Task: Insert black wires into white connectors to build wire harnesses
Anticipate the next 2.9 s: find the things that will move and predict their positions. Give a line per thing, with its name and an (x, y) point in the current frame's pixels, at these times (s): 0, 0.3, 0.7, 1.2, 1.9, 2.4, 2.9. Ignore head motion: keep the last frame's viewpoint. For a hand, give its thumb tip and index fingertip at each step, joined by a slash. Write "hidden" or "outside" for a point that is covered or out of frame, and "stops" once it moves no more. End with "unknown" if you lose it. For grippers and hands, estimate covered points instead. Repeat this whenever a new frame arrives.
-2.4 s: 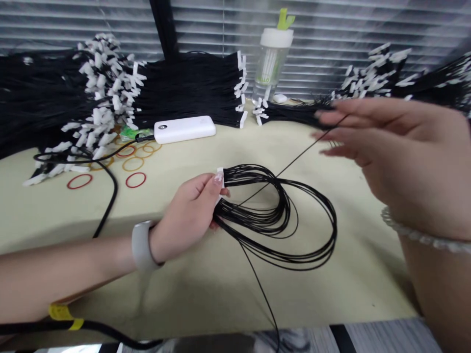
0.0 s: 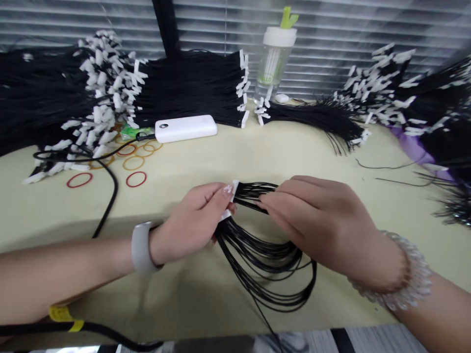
looped black wire harness with white connectors: (263, 243) (264, 249) (263, 247) (264, 209) (263, 223) (263, 234) (265, 237)
left hand: (236, 186)/(231, 214) (237, 190)/(231, 217) (235, 186)/(231, 212) (220, 173)/(224, 195) (226, 181)/(227, 204) (234, 191)/(230, 213) (235, 194)/(232, 217)
right hand: (276, 207)/(271, 214) (267, 214)/(264, 218) (265, 206)/(270, 197) (261, 276)/(273, 270) (324, 146)/(322, 123) (267, 197)/(262, 207) (264, 199)/(261, 207)

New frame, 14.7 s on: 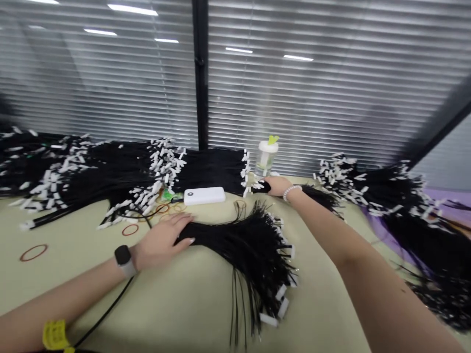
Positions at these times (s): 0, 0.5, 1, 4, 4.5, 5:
thick fanned bundle of black wires: (235, 245) (252, 243) (257, 235) (261, 240) stops
left hand: (191, 237)/(194, 218) (216, 247)/(220, 223) (220, 248)/(227, 229) (220, 243)/(223, 226) stops
right hand: (264, 188)/(263, 183) (261, 270)/(247, 235) (326, 257)/(317, 227) unknown

